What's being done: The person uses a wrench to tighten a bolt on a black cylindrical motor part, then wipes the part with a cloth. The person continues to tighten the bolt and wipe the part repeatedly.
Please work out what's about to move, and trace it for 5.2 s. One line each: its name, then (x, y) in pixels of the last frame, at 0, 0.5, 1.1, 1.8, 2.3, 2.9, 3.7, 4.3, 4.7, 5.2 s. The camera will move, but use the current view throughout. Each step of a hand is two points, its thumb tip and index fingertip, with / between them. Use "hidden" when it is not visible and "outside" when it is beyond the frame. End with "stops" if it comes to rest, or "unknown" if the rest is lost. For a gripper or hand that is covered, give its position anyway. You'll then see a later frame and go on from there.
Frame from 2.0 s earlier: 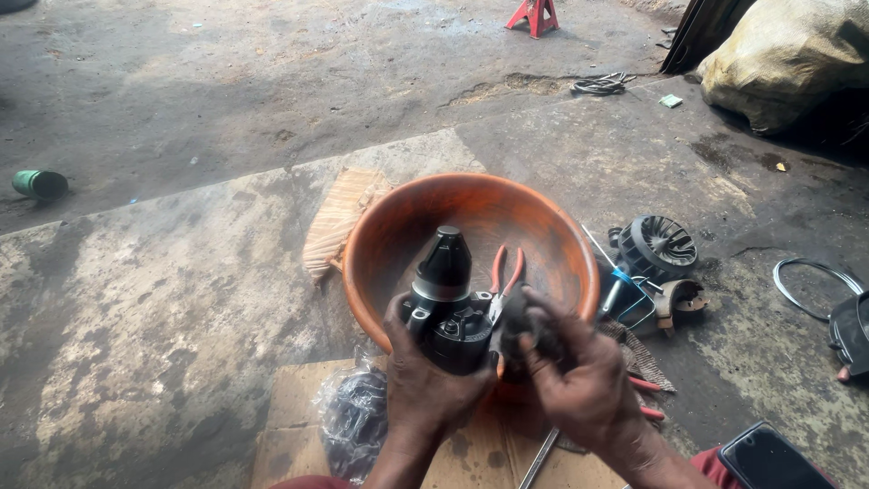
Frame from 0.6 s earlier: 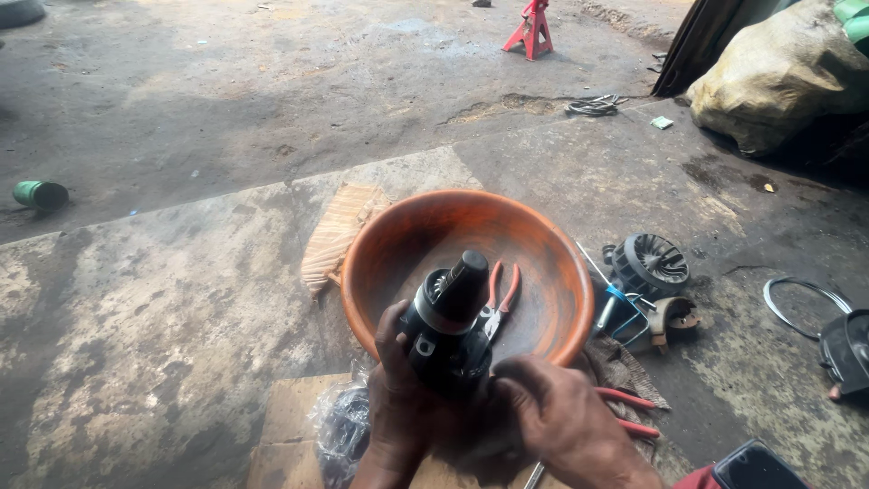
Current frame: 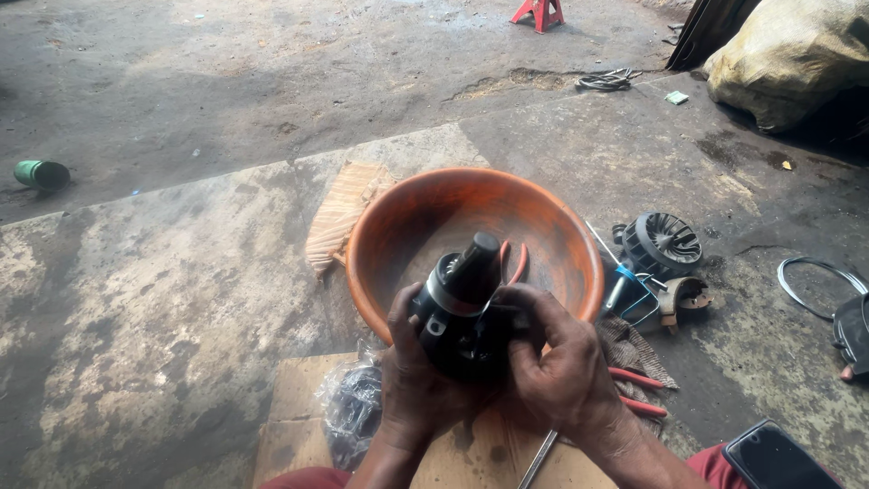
black cylindrical starter motor: (462, 315) (446, 295) (442, 290) (441, 303) (448, 310) (477, 310) (465, 355) (428, 323) (439, 333) (406, 306)
dark cloth rag: (508, 333) (487, 319) (477, 321) (474, 347) (474, 273) (519, 333) (514, 320) (474, 385) (540, 293) (455, 303)
left hand: (497, 365)/(411, 285) (475, 339)/(404, 282) (461, 333)/(397, 289) (480, 346)/(407, 292) (489, 364)/(409, 293) (514, 358)/(427, 291) (394, 337)/(457, 319) (416, 316)/(429, 303) (412, 311)/(428, 289) (389, 310)/(412, 284)
right hand: (512, 342)/(502, 292) (474, 377)/(477, 323) (452, 360)/(449, 316) (485, 372)/(458, 328) (487, 337)/(471, 269) (537, 324)/(504, 297) (568, 253)/(518, 289) (493, 361)/(489, 353) (534, 287)/(541, 251) (444, 397)/(453, 315)

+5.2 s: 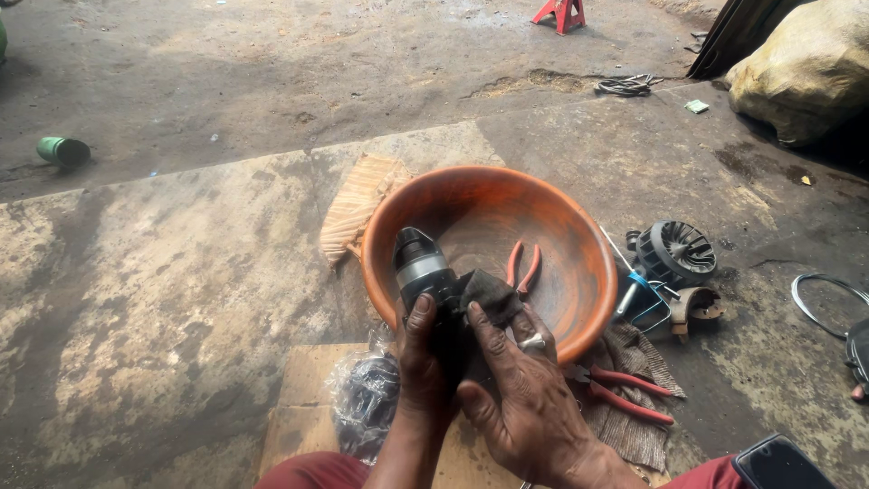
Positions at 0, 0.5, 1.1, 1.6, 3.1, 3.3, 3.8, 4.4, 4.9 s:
black cylindrical starter motor: (437, 302) (468, 330) (474, 329) (473, 319) (447, 291) (424, 268) (415, 271) (413, 287) (410, 294)
dark cloth rag: (489, 302) (489, 292) (506, 285) (506, 301) (489, 295) (425, 306) (449, 315) (441, 338) (444, 341)
left hand: (422, 304)/(443, 281) (454, 312)/(457, 293) (454, 314)/(461, 295) (465, 314)/(454, 288) (424, 318)/(445, 286) (425, 306)/(432, 283) (414, 312)/(424, 290) (414, 310)/(454, 287) (387, 304)/(423, 282)
right hand: (475, 394)/(485, 314) (486, 284)/(486, 289) (501, 260)/(490, 269) (505, 267)/(490, 278) (493, 273)/(469, 272) (425, 350)/(436, 323) (445, 371)/(431, 312) (478, 387)/(466, 347) (433, 405)/(442, 339)

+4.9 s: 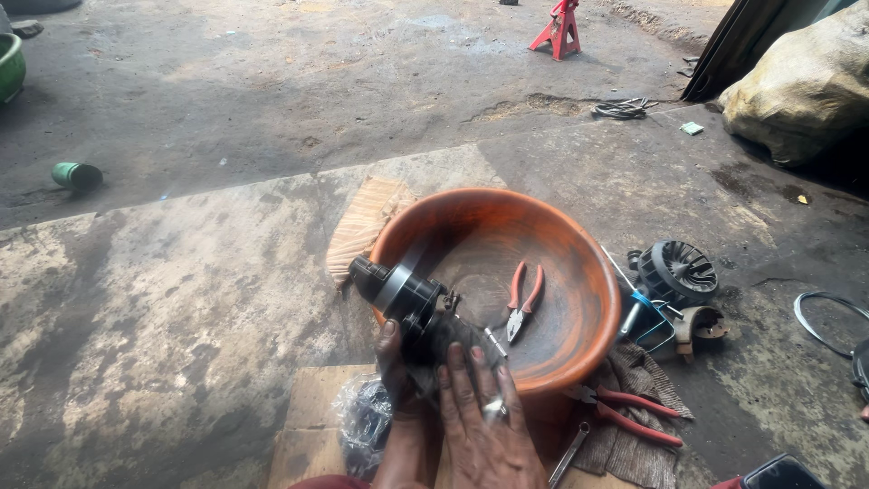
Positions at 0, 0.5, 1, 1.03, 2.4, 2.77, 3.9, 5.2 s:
black cylindrical starter motor: (414, 310) (403, 322) (427, 331) (429, 334) (444, 322) (415, 331) (489, 292) (520, 342)
dark cloth rag: (448, 356) (464, 365) (482, 389) (485, 403) (495, 390) (511, 470) stops
left hand: (392, 320)/(427, 297) (362, 320)/(405, 283) (374, 324)/(425, 291) (374, 325)/(427, 290) (404, 322)/(458, 294) (359, 319)/(420, 290) (470, 308)/(489, 294) (474, 297)/(502, 282)
right hand: (439, 422)/(447, 355) (458, 428)/(448, 363) (486, 329)/(445, 360) (493, 337)/(451, 367) (457, 408)/(494, 352) (547, 475)/(553, 405) (490, 310)/(503, 299) (580, 338)/(504, 351)

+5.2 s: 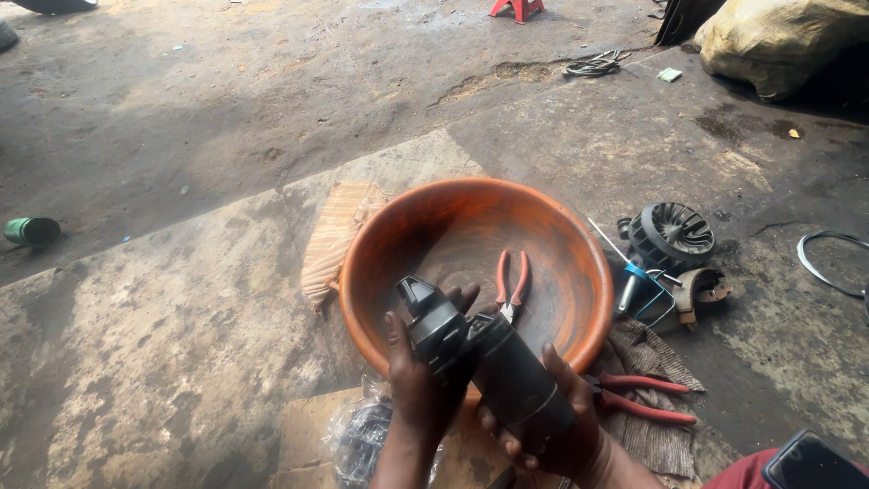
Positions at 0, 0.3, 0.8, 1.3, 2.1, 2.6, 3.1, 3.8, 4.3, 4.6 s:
black cylindrical starter motor: (489, 360) (482, 354) (486, 350) (482, 350) (362, 335) (355, 329) (340, 337) (406, 333) (415, 325) (378, 354)
dark cloth rag: (502, 480) (502, 480) (502, 480) (502, 480) (502, 480) (502, 414) (480, 431) stops
silver wrench: (558, 484) (558, 484) (558, 484) (558, 484) (555, 477) (541, 382) (530, 308) (556, 348) (526, 329) (590, 353)
silver socket with extension: (470, 360) (470, 360) (470, 360) (470, 360) (470, 360) (470, 360) (470, 360) (507, 330) (505, 337) (471, 357)
left hand: (426, 322)/(463, 294) (386, 318)/(446, 291) (383, 314)/(446, 291) (379, 318)/(446, 292) (397, 335)/(405, 292) (360, 318)/(377, 290) (335, 324)/(367, 292) (400, 327)/(425, 288) (402, 320)/(431, 294) (332, 362)/(358, 302)
right hand: (556, 344)/(475, 369) (559, 333)/(477, 356) (561, 327)/(478, 343) (566, 319)/(478, 340) outside/(547, 485) (557, 354)/(534, 343) (497, 315)/(512, 309) (523, 325)/(520, 320) (494, 338)/(487, 324) (541, 334)/(514, 334)

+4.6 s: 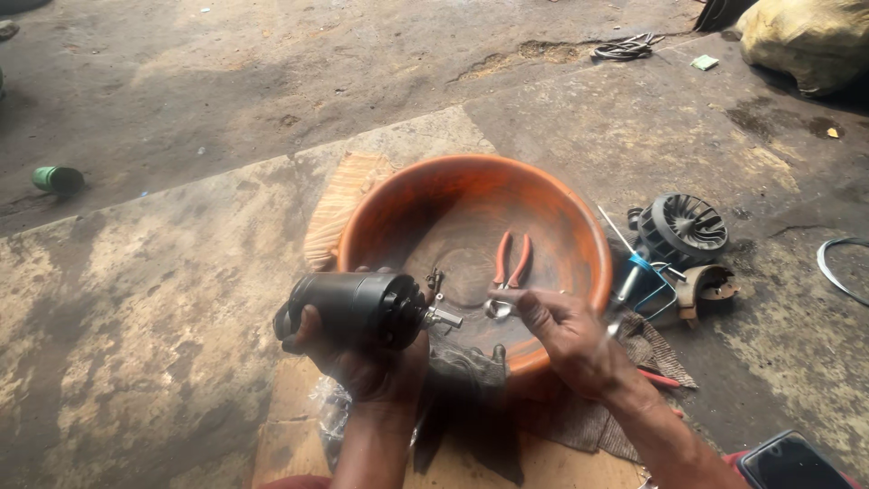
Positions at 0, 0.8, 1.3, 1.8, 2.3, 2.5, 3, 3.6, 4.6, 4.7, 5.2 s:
black cylindrical starter motor: (353, 310) (370, 305) (381, 300) (361, 281) (369, 279) (370, 281) (371, 283) (350, 287) (374, 287) (375, 284) (378, 276)
silver wrench: (557, 319) (525, 319) (542, 301) (525, 301) (531, 304) (533, 309) (531, 314) (561, 291) (552, 297) (545, 293) (535, 361)
silver socket with extension: (443, 318) (455, 327) (470, 326) (418, 348) (424, 349) (421, 350) (420, 362) (458, 332) (455, 338) (455, 339) (496, 392)
left hand: (304, 312)/(339, 259) (315, 299)/(374, 254) (333, 285)/(387, 255) (364, 262)/(384, 251) (385, 263)/(391, 256) (385, 261)/(394, 257) (374, 273)/(403, 260) (330, 270)/(371, 252) (371, 279)/(400, 261) (378, 281)/(399, 260) (405, 274)/(411, 262)
right hand: (520, 303)/(495, 303) (488, 337)/(472, 315) (480, 348)/(475, 320) (458, 380)/(447, 347) (460, 383)/(445, 349) (458, 381)/(446, 345) (447, 397)/(462, 364) (479, 370)/(479, 340) (487, 371)/(473, 334) (477, 367)/(469, 330) (510, 400)/(507, 397)

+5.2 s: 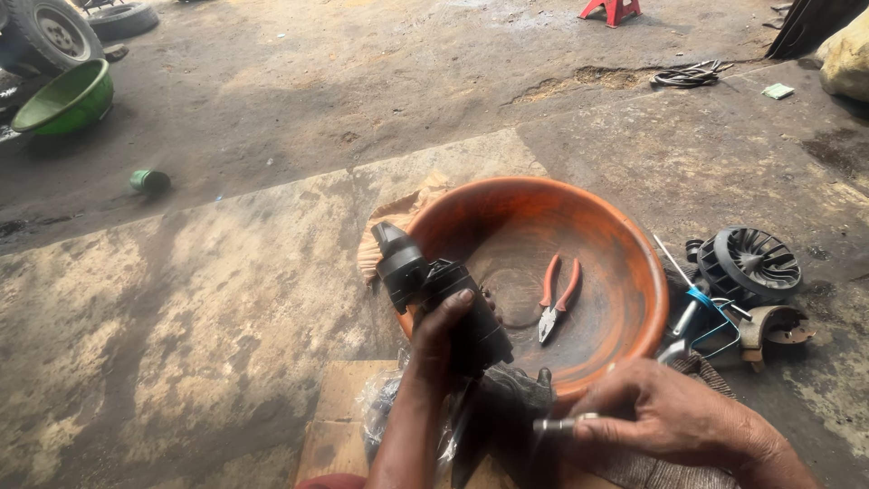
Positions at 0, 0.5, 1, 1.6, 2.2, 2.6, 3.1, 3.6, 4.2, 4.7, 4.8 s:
black cylindrical starter motor: (441, 299) (512, 314) (538, 338) (542, 328) (539, 364) (548, 372) (549, 375) (565, 373) (630, 329) (619, 360) (600, 359)
silver wrench: (597, 401) (642, 338) (682, 317) (675, 371) (724, 306) (691, 286) (660, 320) (675, 331) (718, 296) (703, 287) (713, 288)
silver socket with extension: (557, 427) (594, 339) hidden hidden (607, 326) (585, 341) (585, 339) (595, 338) (689, 277) (659, 259) (668, 261)
left hand: (468, 300)/(472, 288) (544, 353)/(522, 305) (551, 368)/(524, 300) (554, 364)/(517, 302) (541, 344)/(524, 300) (526, 332)/(533, 296) (523, 347)/(528, 313) (548, 365)/(543, 313) (657, 408)/(623, 328) (582, 376)/(628, 350) (539, 367)/(619, 354)
right hand: (567, 438)/(562, 435) (647, 338)/(618, 351) (604, 349)/(589, 332) (603, 333)/(596, 306) (620, 357)/(627, 323) (612, 375)/(594, 333) (611, 361)/(596, 330) (609, 341)/(589, 336) (733, 285)/(678, 272) (714, 287)/(679, 297) (725, 280)/(695, 279)

